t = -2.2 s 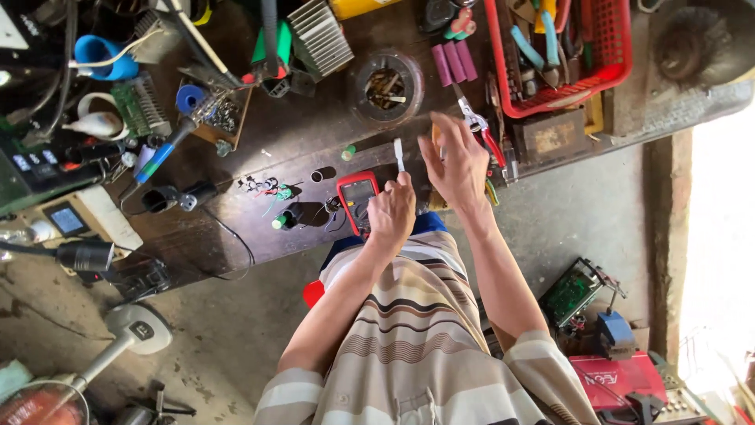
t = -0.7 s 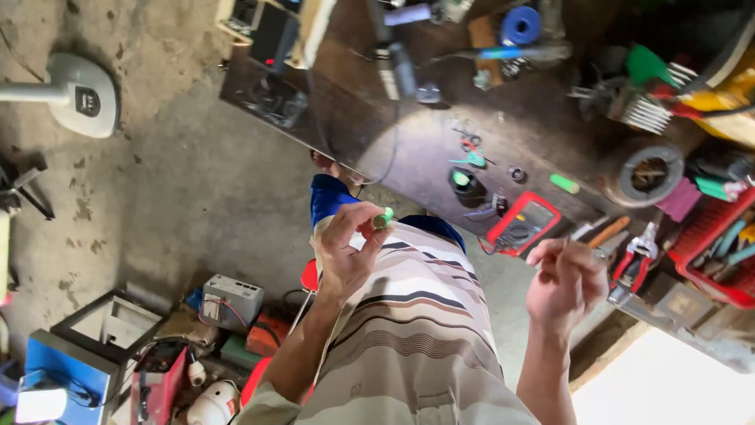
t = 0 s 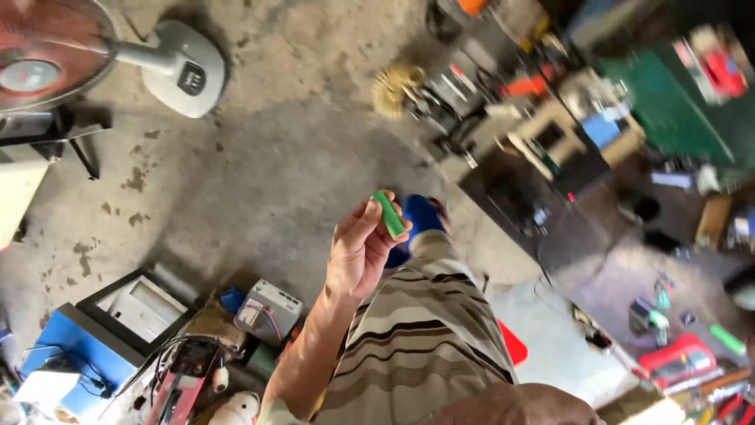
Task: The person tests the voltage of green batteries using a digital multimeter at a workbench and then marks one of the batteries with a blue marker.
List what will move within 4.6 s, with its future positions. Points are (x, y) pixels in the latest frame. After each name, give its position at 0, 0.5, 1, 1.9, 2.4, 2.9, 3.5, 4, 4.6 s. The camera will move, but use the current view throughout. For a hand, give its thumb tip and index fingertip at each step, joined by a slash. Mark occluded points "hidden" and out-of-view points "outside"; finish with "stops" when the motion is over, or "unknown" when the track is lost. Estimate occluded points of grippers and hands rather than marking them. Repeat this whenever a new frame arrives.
green cylindrical battery: (388, 214) outside outside hidden hidden outside outside outside outside
left hand: (375, 205)/(393, 199) outside outside unknown

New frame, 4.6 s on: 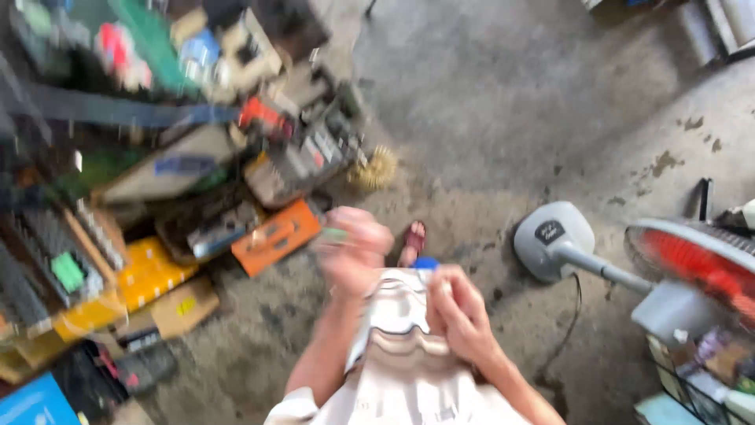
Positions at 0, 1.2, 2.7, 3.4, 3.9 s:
green cylindrical battery: (334, 236) outside outside outside outside
white marker with blue cap: (425, 264) outside outside outside outside
left hand: (332, 232)/(329, 220) outside outside outside outside
right hand: (438, 285)/(433, 293) outside outside outside outside

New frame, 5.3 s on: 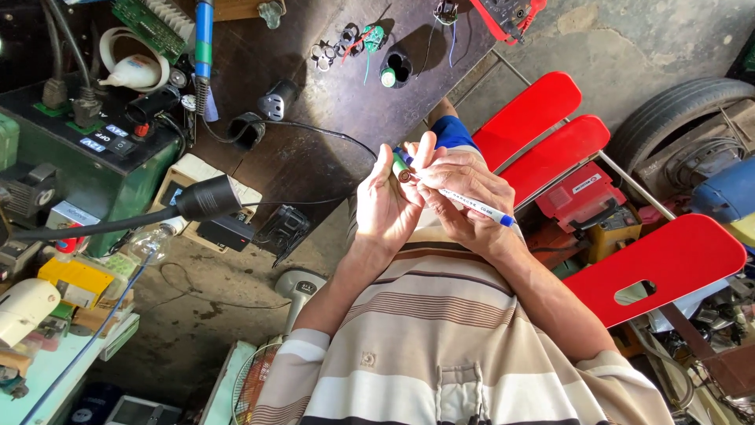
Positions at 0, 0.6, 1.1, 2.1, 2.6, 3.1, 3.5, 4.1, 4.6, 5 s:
green cylindrical battery: (401, 169) (399, 167) (393, 171) (475, 109) (504, 66) (392, 136) (376, 102) (389, 107) (400, 119) (393, 134)
green cylindrical battery: (388, 78) (388, 78) (388, 78) (388, 78) (388, 78) (388, 78) (388, 78) (398, 85) (403, 92) (394, 106)
white marker with blue cap: (468, 203) (463, 197) (502, 185) (588, 72) outside outside stops
black plastic battery housing: (396, 67) (396, 67) (396, 67) (396, 67) (396, 67) (396, 67) (396, 67) (404, 70) (412, 79) (411, 85)
left hand: (385, 145)/(412, 147) (385, 144)/(409, 145) (377, 142)/(392, 137) (508, 98)/(497, 104) (552, 54)/(515, 17) (404, 127)/(402, 121) (397, 80)/(370, 63) (408, 77)/(388, 76) (413, 94)/(400, 88) (400, 114)/(386, 102)
right hand: (422, 185)/(426, 179) (418, 178)/(420, 174) (445, 177)/(453, 169) (537, 83)/(550, 70) outside outside (413, 81)/(404, 45) (402, 80)/(385, 57) (411, 97)/(397, 72) (409, 105)/(393, 78)

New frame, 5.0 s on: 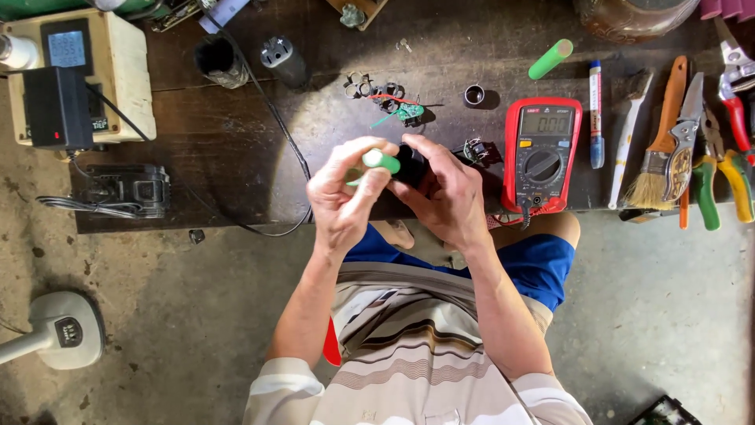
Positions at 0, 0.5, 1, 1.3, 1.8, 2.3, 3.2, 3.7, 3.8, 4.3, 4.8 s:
green cylindrical battery: (355, 181) (364, 170) (384, 149) (369, 158) (397, 172) (343, 172) (366, 183) (369, 184) (369, 185) (371, 186) (348, 181)
green cylindrical battery: (380, 161) (383, 177) (395, 167) stops
left hand: (381, 167)/(379, 141) (392, 184)/(393, 162) (405, 171)/(411, 131) (405, 163)/(396, 127) (404, 167)/(412, 143) (349, 180)/(352, 151) (378, 192)/(365, 165) (376, 192)/(366, 168) (377, 192)/(367, 168) (380, 194)/(371, 171) (342, 179)/(334, 154)
right hand: (392, 180)/(405, 133) (398, 183)/(409, 134) (402, 180)/(415, 139) (399, 180)/(413, 136) (401, 178)/(416, 134) (399, 176)/(415, 136) (429, 183)/(427, 178) (422, 179)/(416, 166) (424, 179)/(420, 166) (424, 183)/(429, 170) (433, 180)/(434, 171)

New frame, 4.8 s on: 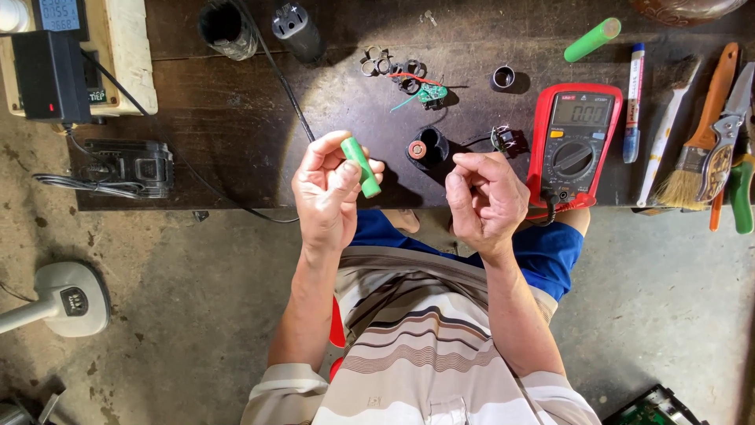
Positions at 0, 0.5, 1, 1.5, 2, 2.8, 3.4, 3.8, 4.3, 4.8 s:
green cylindrical battery: (361, 166) (363, 166) (370, 168) (422, 166) (435, 155) (436, 159) (432, 167) (433, 170) stops
green cylindrical battery: (416, 150) (416, 150) (416, 150) hidden hidden (417, 154) (419, 156) (423, 154) (419, 160) (419, 166)
left hand: (355, 165)/(347, 137) (357, 161)/(347, 135) (370, 169)/(353, 143) (435, 179)/(418, 149) (450, 165)/(447, 138) (421, 165)/(418, 123) (417, 162)/(429, 140) (415, 159)/(426, 135) (419, 167)/(420, 142) (389, 102)/(375, 75)
right hand: (454, 170)/(455, 160) (457, 170)/(458, 160) (457, 168)/(457, 160) (462, 167)/(462, 155) (466, 164)/(467, 152) (434, 165)/(447, 140) (424, 172)/(443, 154) (427, 169)/(442, 155) (433, 164)/(442, 153) (447, 173)/(463, 150)

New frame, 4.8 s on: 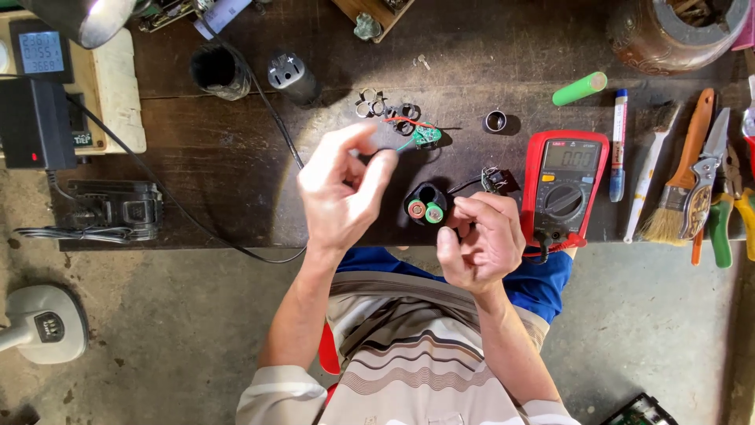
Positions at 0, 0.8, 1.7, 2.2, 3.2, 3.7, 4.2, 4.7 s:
small green circuit board with wires: (426, 137) (428, 134) (426, 197) (430, 205) (410, 203) (421, 211) (424, 210) (433, 206)
left hand: (386, 151)/(372, 127) (419, 151)/(418, 143) (414, 186)/(405, 196) (427, 188)/(419, 194) (390, 200)/(397, 211) (403, 211)/(408, 218) (413, 214)/(402, 176) (435, 224)/(453, 175)
right hand: (444, 221)/(459, 197) (463, 218)/(471, 199) (456, 223)/(450, 189) (438, 215)/(443, 191) (413, 240)/(441, 199) (417, 223)/(438, 199) (427, 222)/(440, 209) (439, 217)/(450, 203)

